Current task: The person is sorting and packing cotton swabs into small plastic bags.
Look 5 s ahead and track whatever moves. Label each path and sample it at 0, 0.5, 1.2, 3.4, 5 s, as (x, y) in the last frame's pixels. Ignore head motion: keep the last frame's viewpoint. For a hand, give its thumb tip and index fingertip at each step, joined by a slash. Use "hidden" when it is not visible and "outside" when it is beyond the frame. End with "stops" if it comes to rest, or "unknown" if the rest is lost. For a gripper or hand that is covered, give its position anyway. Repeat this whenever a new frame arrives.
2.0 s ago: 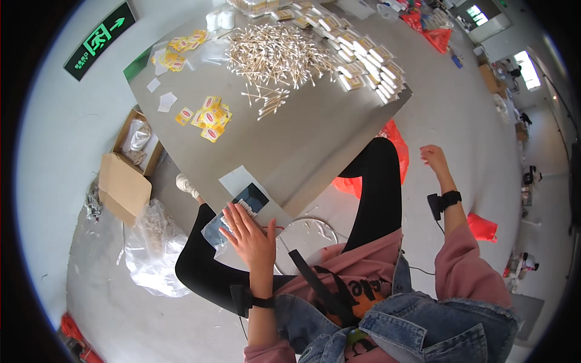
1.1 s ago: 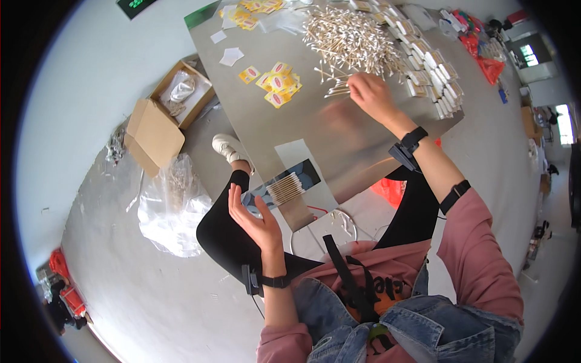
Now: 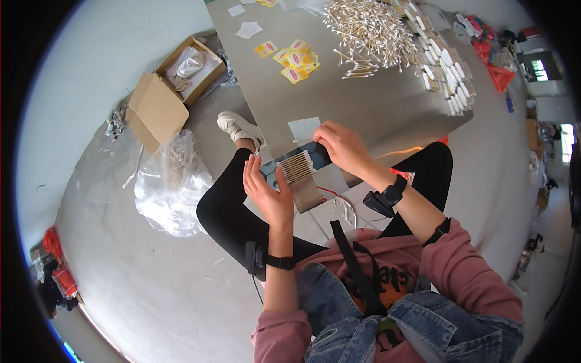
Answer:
left hand: (277, 169)/(259, 157) (278, 162)/(259, 152) (279, 151)/(264, 146) (258, 154)/(266, 175) (260, 161)/(269, 172)
right hand: (321, 140)/(319, 138) (320, 145)/(312, 143) (317, 145)/(307, 146) (324, 145)/(309, 129) (305, 145)/(303, 124)

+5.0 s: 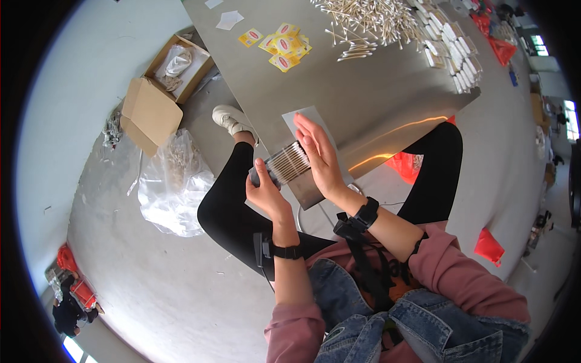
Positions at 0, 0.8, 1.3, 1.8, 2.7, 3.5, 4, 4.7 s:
yellow paper label: hidden hidden hidden hidden hidden hidden (272, 30) (308, 102)
left hand: (258, 157)/(270, 167) (256, 168)/(268, 165) (261, 159)/(273, 164) (326, 177)/(292, 149) (263, 163)/(241, 154) (263, 163)/(245, 155) (261, 167)/(243, 159) (254, 163)/(238, 159)
right hand: (303, 137)/(299, 114) (309, 140)/(312, 113) (312, 137)/(297, 119) (369, 111)/(359, 94) (287, 51)/(285, 36) (297, 40)/(301, 30) (271, 36)/(273, 18) (312, 104)/(311, 102)

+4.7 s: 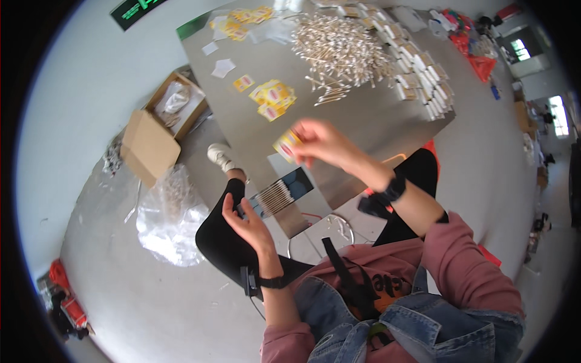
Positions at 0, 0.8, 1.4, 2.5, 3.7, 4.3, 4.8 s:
yellow paper label: (288, 145) (290, 189) (308, 188) (292, 189) (271, 199) stops
left hand: (243, 199)/(229, 195) (269, 196)/(248, 194) (269, 196)/(250, 193) (274, 198)/(250, 194) (267, 196)/(252, 193) (255, 199)/(253, 198) (271, 214)/(254, 189)
right hand: (291, 147)/(291, 145) (296, 182)/(298, 177) (303, 179)/(304, 174) (293, 182)/(294, 178) (275, 190)/(275, 184) (303, 174)/(292, 163) (299, 176)/(284, 164)

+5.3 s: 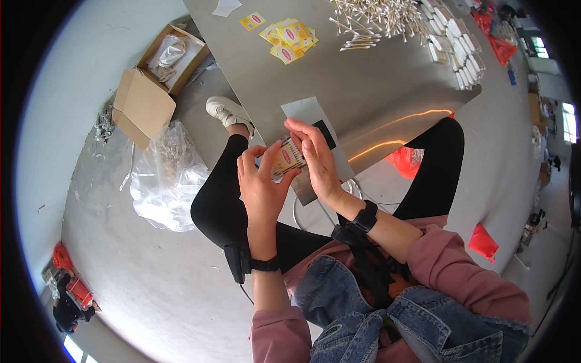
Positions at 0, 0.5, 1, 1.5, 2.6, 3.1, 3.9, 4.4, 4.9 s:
row of cotton swabs: (286, 157) (279, 160) (279, 161) (280, 160) (270, 168) stops
small clear plastic bag: (275, 162) (267, 167) (268, 165) (269, 165) (260, 173) stops
yellow paper label: (284, 158) (278, 161) (278, 161) (279, 160) (268, 169) stops
bunch of cotton swabs: (360, 41) (360, 41) (360, 41) (360, 41) (342, 42) (351, 82) (354, 91) (363, 92) (351, 89)
left hand: (297, 172)/(279, 143) (238, 151)/(239, 151) (248, 163)/(261, 165) (248, 163)/(258, 162) (301, 143)/(287, 125) (325, 66)/(317, 50) (345, 101)/(344, 86) (350, 106)/(349, 97) (375, 122)/(348, 88)
right hand: (307, 140)/(291, 120) (320, 135)/(300, 119) (313, 138)/(292, 122) (315, 139)/(297, 120) (350, 47)/(343, 29) (363, 92)/(358, 85) (365, 94)/(359, 82) (368, 76)/(366, 73) (366, 98)/(367, 91)

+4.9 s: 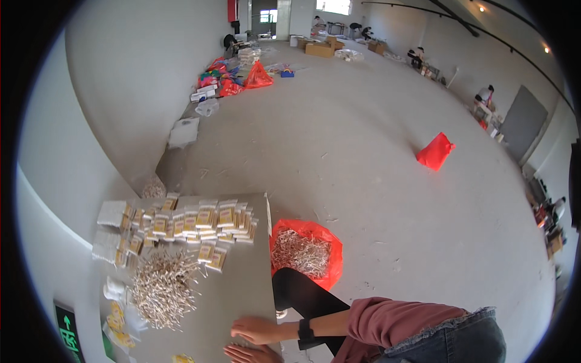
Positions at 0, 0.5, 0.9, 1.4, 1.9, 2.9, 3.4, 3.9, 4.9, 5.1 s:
bunch of cotton swabs: (227, 348) (225, 352) (234, 350) (232, 357) (238, 353) (236, 352) stops
left hand: (259, 338)/(228, 345) (242, 338)/(214, 346) outside outside (234, 358)/(231, 361) (264, 343)/(233, 351) (256, 342)/(226, 351) outside (292, 349)/(263, 344) unknown
right hand: (239, 336)/(233, 335) (245, 341)/(239, 340) (239, 332)/(233, 325) (224, 338)/(214, 330) (236, 331)/(227, 325) (243, 334)/(234, 330) (244, 335)/(235, 331) (229, 335)/(221, 331) (242, 322)/(234, 318) (248, 317)/(240, 310)

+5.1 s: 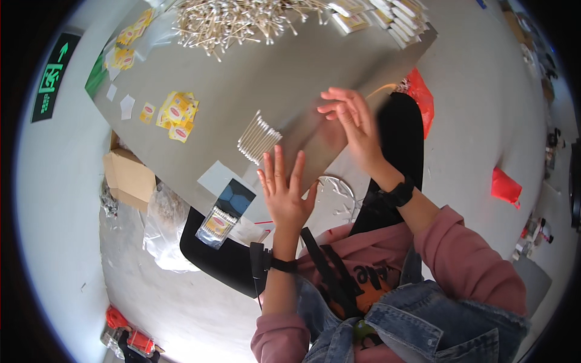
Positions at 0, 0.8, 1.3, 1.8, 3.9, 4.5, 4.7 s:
right hand: (338, 106)/(329, 91) (371, 153)/(370, 150) (347, 154)/(346, 152) (353, 155)/(352, 153) (359, 167)/(358, 166) (407, 169)/(406, 167) (445, 147)/(447, 146)

